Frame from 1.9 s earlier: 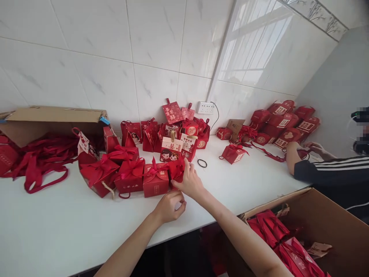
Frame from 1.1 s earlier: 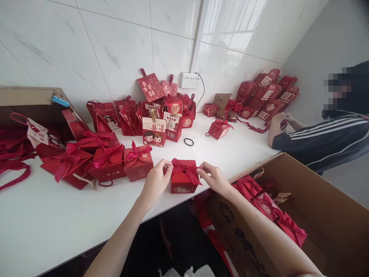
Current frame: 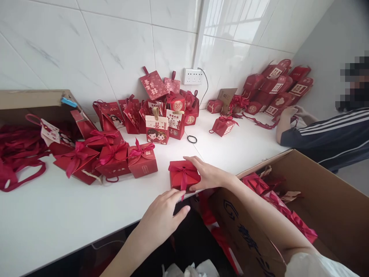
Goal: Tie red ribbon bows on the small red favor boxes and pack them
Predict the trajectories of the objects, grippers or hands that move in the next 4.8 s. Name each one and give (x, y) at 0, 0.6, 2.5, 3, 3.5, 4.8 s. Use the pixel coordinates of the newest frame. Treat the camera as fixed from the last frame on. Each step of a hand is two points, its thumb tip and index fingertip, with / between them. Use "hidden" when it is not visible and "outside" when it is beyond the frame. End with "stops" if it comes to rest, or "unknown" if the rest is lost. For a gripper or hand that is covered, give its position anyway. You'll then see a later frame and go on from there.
plain-topped red favor box with ribbon bow: (184, 176) (260, 175) (346, 264) hidden hidden hidden
left hand: (186, 205)/(188, 195) (207, 178)/(207, 181) (208, 169)/(205, 171) unknown
right hand: (191, 191)/(183, 157) (286, 180)/(252, 170) outside/(357, 260) unknown

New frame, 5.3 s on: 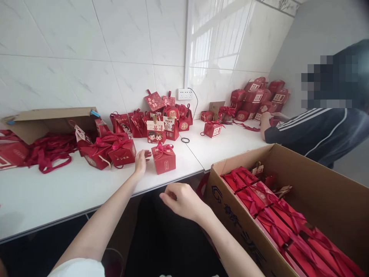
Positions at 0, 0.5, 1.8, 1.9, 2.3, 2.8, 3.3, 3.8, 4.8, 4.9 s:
red favor box with gold characters and cream label: (164, 158) (169, 165) (172, 161) (171, 160) (168, 152) (167, 154) (173, 173) (174, 172) (174, 168) (174, 168)
left hand: (144, 149)/(149, 152) (156, 145)/(159, 149) (164, 151)/(158, 160) (157, 147)/(153, 155) (145, 107)/(141, 114) (155, 102)/(157, 109) (167, 163)/(168, 157) (169, 161)/(164, 161) (162, 160)/(156, 167) (162, 160)/(156, 167)
right hand: (162, 195)/(169, 202) (176, 165)/(181, 155) (171, 159)/(177, 173) (181, 153)/(182, 165) (188, 111)/(191, 121) (183, 101)/(177, 115) (175, 160)/(182, 163) (179, 165)/(184, 166) (179, 158)/(188, 161) (180, 158)/(189, 162)

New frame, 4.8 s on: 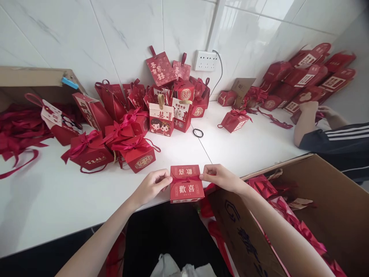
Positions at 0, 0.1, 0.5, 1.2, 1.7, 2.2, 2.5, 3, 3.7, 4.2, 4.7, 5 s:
red favor box with gold characters and cream label: (186, 183) (186, 183) (188, 184) (188, 188) (189, 189) (187, 189) (188, 188) (190, 190) (196, 186) (196, 187) (195, 185) (196, 183)
left hand: (173, 177)/(164, 187) (172, 177)/(163, 187) (175, 178)/(172, 180) (178, 176)/(182, 182) (194, 168)/(194, 173) (188, 163)/(185, 163) (182, 167)/(181, 170) (184, 177)/(184, 177) (190, 166)/(186, 173) (195, 170)/(187, 174) (195, 168)/(188, 171) (190, 167)/(187, 171)
right hand: (197, 176)/(208, 180) (198, 177)/(209, 181) (196, 175)/(192, 180) (189, 172)/(189, 166) (189, 171)/(188, 173) (188, 175)/(191, 168) (188, 173)/(195, 170) (189, 173)/(192, 172) (197, 170)/(196, 171) (199, 168)/(197, 172) (200, 178)/(200, 177) (203, 175)/(200, 178)

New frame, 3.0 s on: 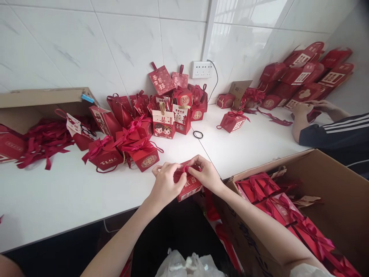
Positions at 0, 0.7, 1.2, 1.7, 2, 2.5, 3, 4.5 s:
red favor box with gold characters and cream label: (189, 182) (194, 179) (194, 180) (193, 178) (193, 176) (192, 175) (193, 175) (189, 173)
left hand: (183, 172)/(183, 172) (188, 162)/(185, 168) (192, 165)/(186, 169) (193, 163)/(187, 166) (189, 163)/(186, 166) (183, 174)/(181, 177) (187, 179)/(188, 181) (177, 169)/(176, 176)
right hand: (187, 167)/(190, 167) (194, 165)/(194, 166) (196, 164)/(195, 167) (197, 171)/(198, 172) (200, 169)/(198, 172) (209, 173)/(208, 175) (197, 169)/(205, 176) (197, 168)/(201, 174)

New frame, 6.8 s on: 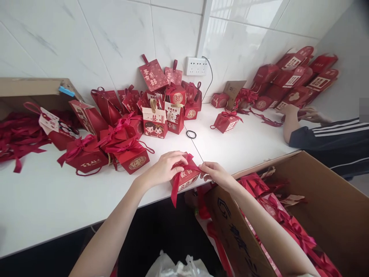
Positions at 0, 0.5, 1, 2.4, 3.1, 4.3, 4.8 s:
red favor box with gold characters and cream label: (185, 174) (186, 173) (185, 173) (190, 174) (329, 195) outside hidden
left hand: (183, 168)/(188, 167) (184, 169)/(194, 167) (176, 159)/(171, 166) (177, 167)/(173, 164) (264, 212)/(266, 210) (257, 213)/(252, 215) (256, 215)/(250, 217)
right hand: (197, 165)/(201, 173) (198, 192)/(205, 198) (188, 158)/(196, 165) (194, 190)/(198, 154) outside/(337, 192) outside unknown

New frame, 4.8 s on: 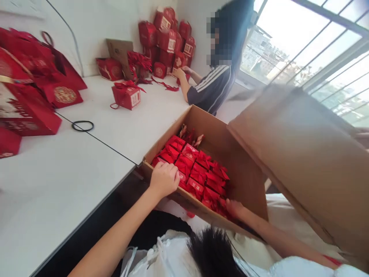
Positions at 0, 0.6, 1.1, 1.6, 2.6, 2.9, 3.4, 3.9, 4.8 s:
red favor box with gold emblem and cord handle: outside outside outside (21, 250) outside outside (13, 253) (13, 255) (12, 257)
left hand: (178, 173)/(176, 176) (94, 209)/(103, 202) unknown

